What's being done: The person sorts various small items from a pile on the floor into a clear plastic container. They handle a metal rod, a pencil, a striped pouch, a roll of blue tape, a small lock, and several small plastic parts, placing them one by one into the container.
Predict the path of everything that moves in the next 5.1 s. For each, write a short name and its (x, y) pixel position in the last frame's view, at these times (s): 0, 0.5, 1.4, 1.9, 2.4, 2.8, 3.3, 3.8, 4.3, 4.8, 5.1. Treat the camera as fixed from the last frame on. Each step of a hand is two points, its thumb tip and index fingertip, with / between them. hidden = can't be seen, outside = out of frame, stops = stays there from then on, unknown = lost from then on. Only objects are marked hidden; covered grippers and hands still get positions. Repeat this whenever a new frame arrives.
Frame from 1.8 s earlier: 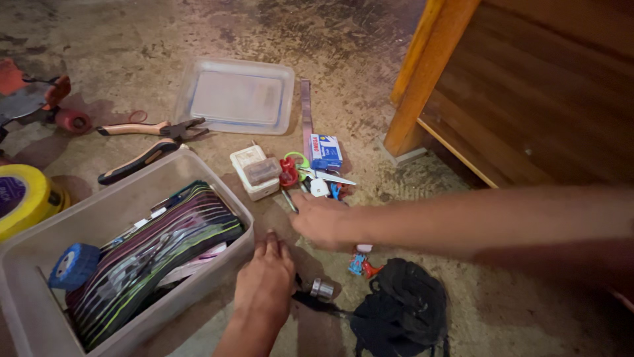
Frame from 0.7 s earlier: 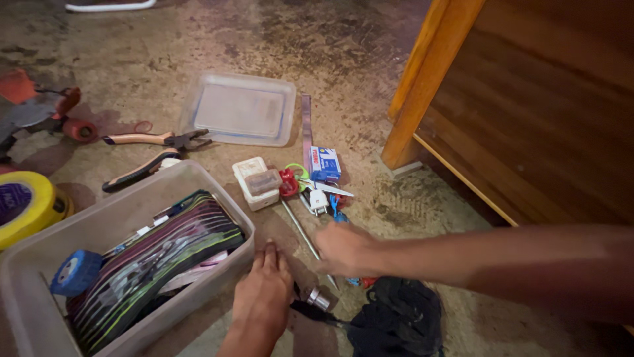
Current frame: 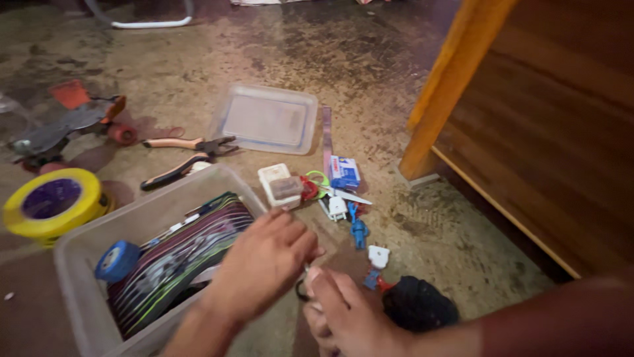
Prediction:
thin metal rod: (309, 269) (195, 288) (177, 235) (156, 223) stops
lime green-handled scissors: (329, 188) (329, 188) (329, 188) (329, 188) (329, 188) (329, 188) (349, 177) (348, 183) (344, 182) (342, 182) (335, 173)
roll of blue tape: (118, 261) (118, 261) (130, 256) (136, 253) (137, 245) (114, 263) stops
white electrical plug: (337, 206) (337, 206) (337, 206) (337, 206) (337, 206) (337, 206) (337, 206) (340, 213) (335, 215) (333, 224) (333, 224)
blue toy figure: (359, 233) (359, 233) (359, 233) (359, 233) (359, 233) (359, 233) (359, 233) (367, 255) (360, 260) stops
small blue plastic claw: (353, 210) (353, 210) (353, 210) (353, 210) (353, 210) (353, 210) (353, 210) (349, 223) (346, 235) (346, 242) (346, 242)
left hand: (310, 256)/(305, 246) (145, 258)/(142, 261) (129, 266)/(117, 248) (124, 285)/(96, 228) (143, 271)/(134, 228) (311, 258)/(319, 238) (315, 247)/(309, 238) (313, 251)/(306, 228) (309, 248)/(308, 227) (311, 255)/(312, 233) (338, 250)/(339, 236)
right hand: (310, 275)/(315, 302) (242, 309)/(237, 327) (236, 217)/(235, 216) (213, 197)/(187, 193) (262, 198)/(231, 198) (345, 212)/(326, 197) (380, 231)/(353, 209) (370, 236)/(362, 238) (358, 233)/(339, 222) (358, 200)/(352, 186) (353, 213)/(344, 191)

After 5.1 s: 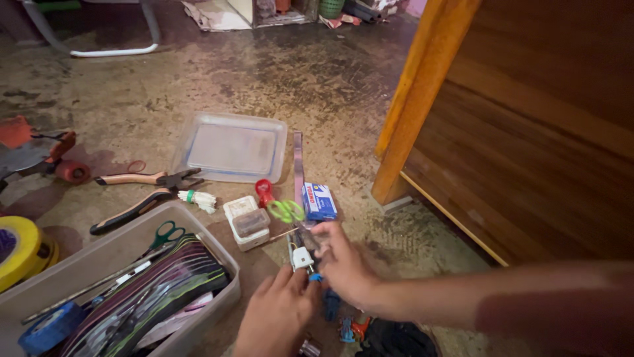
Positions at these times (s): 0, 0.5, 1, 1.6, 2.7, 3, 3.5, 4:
lime green-handled scissors: (296, 221) (152, 299) (37, 356) (54, 347) (99, 331) (168, 281) (113, 278) (113, 278)
left hand: (307, 300)/(309, 283) (142, 310)/(147, 264) (82, 322)/(101, 299) (130, 337)/(105, 297) (131, 336)/(128, 339) (81, 323)/(90, 326) (70, 327)/(79, 321) outside/(190, 316)
right hand: (324, 256)/(314, 232) (250, 289)/(226, 275) (134, 285)/(126, 291) (53, 300)/(53, 290) (97, 319)/(126, 309) (172, 242)/(174, 264) (138, 228)/(155, 261) (204, 251)/(207, 277)

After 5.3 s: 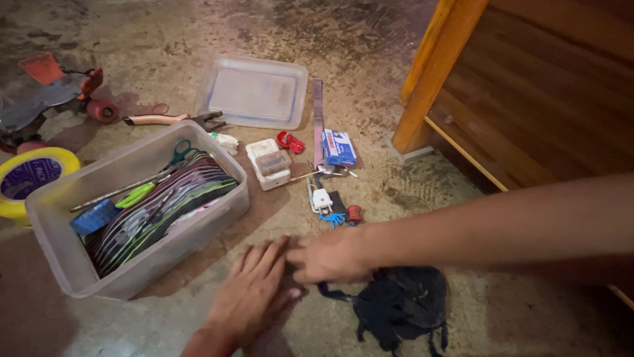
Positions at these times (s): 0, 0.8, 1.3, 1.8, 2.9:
small silver-capped cylinder: hidden (293, 231) (280, 256) (268, 262) (256, 273)
left hand: (296, 290)/(286, 245) (280, 233)/(286, 227) (271, 254)/(287, 259) (262, 257)/(279, 262) (249, 255)/(274, 271)
right hand: (326, 282)/(306, 280) (290, 221)/(283, 218) (288, 248)/(285, 244) (281, 263)/(278, 257) (272, 269)/(264, 263)

